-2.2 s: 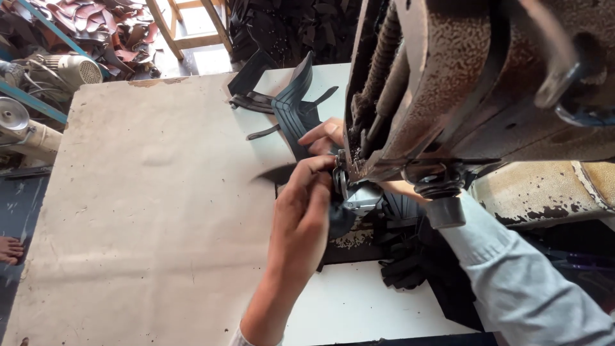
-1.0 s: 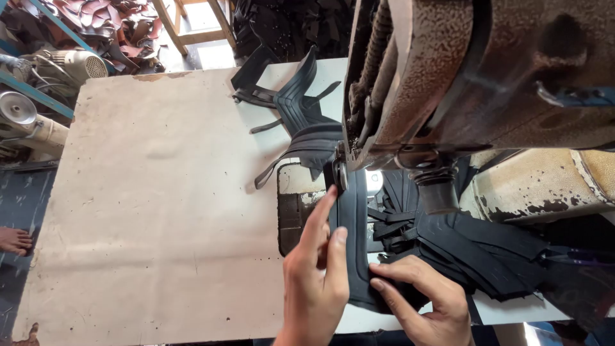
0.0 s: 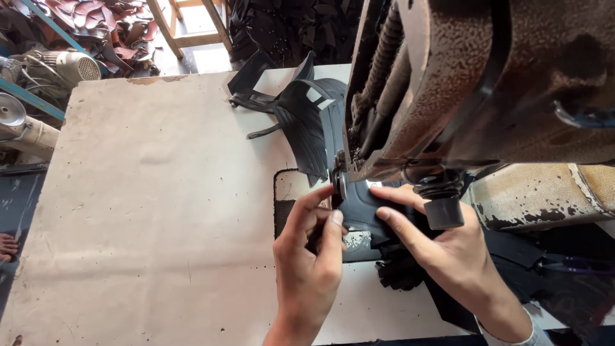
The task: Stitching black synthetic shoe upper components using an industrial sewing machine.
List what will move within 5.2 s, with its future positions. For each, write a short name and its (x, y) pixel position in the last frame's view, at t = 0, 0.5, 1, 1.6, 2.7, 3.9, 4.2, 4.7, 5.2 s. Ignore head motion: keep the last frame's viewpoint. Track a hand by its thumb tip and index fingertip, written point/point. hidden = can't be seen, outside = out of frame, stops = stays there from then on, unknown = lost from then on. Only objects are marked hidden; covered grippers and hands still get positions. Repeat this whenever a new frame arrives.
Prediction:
black synthetic shoe upper: (354, 197) (353, 225) (349, 207) (344, 185) hidden hidden hidden hidden hidden
black synthetic shoe upper: (455, 240) (455, 240) (455, 240) (451, 244) (343, 262) (353, 229) (339, 225) (334, 190) (317, 159)
left hand: (336, 218)/(332, 187) (327, 211)/(322, 173) (333, 254)/(331, 214) (331, 201)/(332, 175) (336, 211)/(326, 187) (325, 197)/(320, 164) (331, 253)/(318, 210) (325, 237)/(320, 206) (328, 186)/(321, 167)
right hand: (384, 217)/(374, 187) (357, 250)/(370, 204) (373, 248)/(376, 205) (449, 255)/(466, 236) (367, 306)/(364, 293) (366, 236)/(365, 207) (365, 223)/(361, 204) stops

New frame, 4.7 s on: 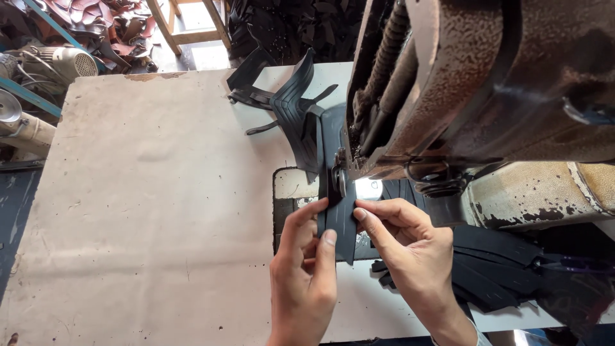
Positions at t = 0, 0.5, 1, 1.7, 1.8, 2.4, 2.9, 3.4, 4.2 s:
black synthetic shoe upper: (338, 187) (322, 156) (321, 187) (344, 251) (347, 250) (359, 245) (348, 237) (340, 207) (328, 171)
left hand: (328, 236)/(323, 204) (332, 184)/(325, 165) (323, 175)/(324, 169) (332, 196)/(338, 183) (333, 199)/(339, 181) (341, 204)/(337, 170) (339, 272)/(319, 221) (328, 220)/(320, 172) (326, 182)/(333, 176)
right hand: (366, 217)/(360, 203) (370, 217)/(364, 200) (390, 225)/(378, 212) (380, 225)/(370, 207) (375, 221)/(366, 201) (365, 212)/(359, 196) (365, 215)/(357, 199) (363, 214)/(357, 199) (398, 212)/(373, 186)

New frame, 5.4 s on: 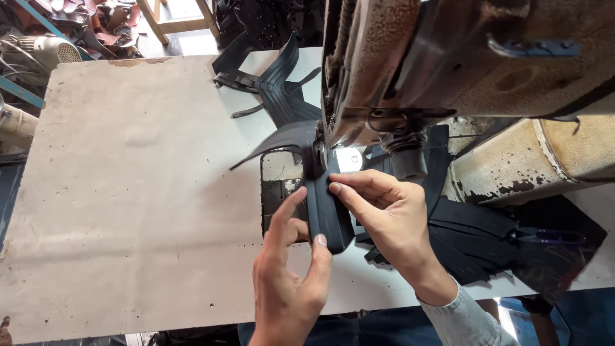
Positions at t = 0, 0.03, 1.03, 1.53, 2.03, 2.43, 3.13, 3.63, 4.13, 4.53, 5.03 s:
black synthetic shoe upper: (322, 192) (322, 191) (322, 186) (322, 191) (331, 231) (333, 229) (332, 222) (332, 214) (330, 188) (337, 174) (330, 199)
left hand: (320, 243)/(299, 190) (319, 240)/(299, 187) (314, 164)/(308, 151) (308, 153)/(324, 134) (308, 164)/(309, 147) (319, 196)/(309, 155) (322, 216)/(308, 170) (319, 238)/(312, 198) (319, 219)/(311, 185) (312, 178)/(313, 155) (312, 229)/(303, 187)
right hand: (341, 189)/(332, 176) (341, 189)/(333, 176) (388, 142)/(383, 140) (340, 128)/(327, 115) (340, 272)/(350, 272) (341, 279)/(344, 281) (354, 277)/(354, 258) (359, 264)/(355, 238) (361, 213)/(353, 186) (361, 186)/(355, 158) (338, 227)/(347, 181)

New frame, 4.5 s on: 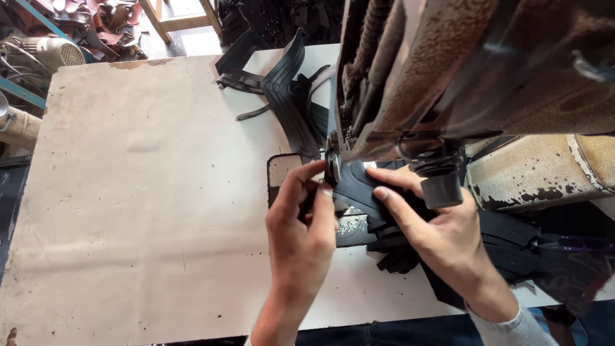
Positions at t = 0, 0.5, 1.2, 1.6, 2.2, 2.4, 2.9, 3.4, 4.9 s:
black synthetic shoe upper: (354, 185) (346, 211) (339, 184) hidden hidden hidden hidden hidden hidden
black synthetic shoe upper: (490, 231) (490, 231) (490, 231) (453, 228) (337, 259) (332, 259) (332, 232) (331, 196) (320, 157)
left hand: (327, 189)/(328, 165) (327, 243)/(317, 199) (328, 199)/(325, 173) (324, 193)/(321, 174) (327, 228)/(324, 198) (323, 216)/(320, 184) (328, 259)/(317, 219) (327, 217)/(318, 186) (324, 182)/(318, 157)
right hand: (379, 197)/(372, 168) (354, 239)/(363, 191) (412, 261)/(430, 218) (441, 257)/(467, 231) (358, 322)/(363, 303) (359, 311)/(360, 298) (378, 267)/(371, 251) (380, 207)/(370, 190) (359, 203)/(354, 191)

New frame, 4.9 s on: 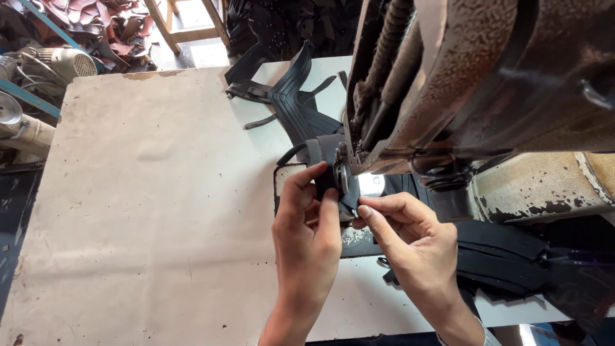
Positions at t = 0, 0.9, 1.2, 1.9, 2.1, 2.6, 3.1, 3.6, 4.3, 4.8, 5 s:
black synthetic shoe upper: (332, 168) (335, 177) (336, 203) (340, 244) (342, 242) (339, 225) (336, 192) (331, 156) (332, 217) (338, 211) (336, 199)
left hand: (334, 192)/(327, 166) (330, 167)/(339, 152) (326, 188)/(335, 171) (331, 262)/(310, 215) (337, 287)/(314, 233) (335, 275)/(314, 223) (326, 206)/(318, 162) (330, 175)/(322, 142) (322, 254)/(307, 216) (332, 286)/(311, 228) (330, 262)/(312, 210)
right hand: (368, 213)/(363, 201) (406, 241)/(397, 229) (410, 247)/(401, 236) (367, 227)/(360, 205) (360, 214)/(354, 197) (359, 211)/(353, 194) (360, 212)/(355, 197) (387, 213)/(369, 183) (354, 215)/(350, 197) (358, 212)/(352, 195) (359, 210)/(353, 195)

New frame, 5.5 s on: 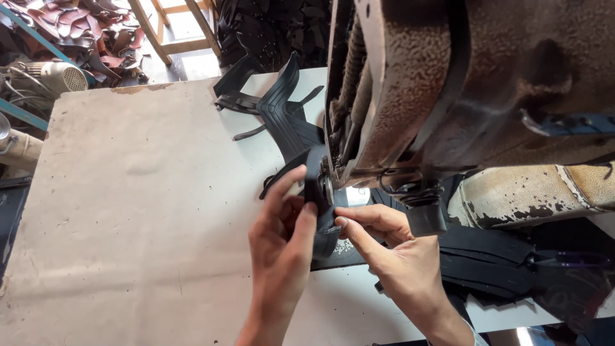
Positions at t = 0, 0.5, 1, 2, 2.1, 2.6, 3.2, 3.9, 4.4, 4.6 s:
black synthetic shoe upper: (320, 192) (326, 204) (324, 209) (341, 247) (340, 246) (342, 240) (335, 222) (348, 221) (337, 226) (334, 213)
left hand: (313, 208)/(305, 173) (314, 200)/(310, 183) (312, 189)/(320, 168) (324, 231)/(313, 191) (324, 225)/(313, 186) (330, 240)/(316, 198) (326, 257)/(319, 221) (317, 192)/(325, 173) (321, 266)/(318, 230) (321, 260)/(318, 220)
right hand: (348, 224)/(342, 211) (370, 218)/(370, 190) (345, 149)/(326, 111) (359, 319)/(363, 296) (362, 314)/(365, 291) (372, 297)/(368, 277) (368, 249)/(361, 225) (365, 240)/(364, 204) (351, 259)/(358, 209) (350, 258)/(357, 209)

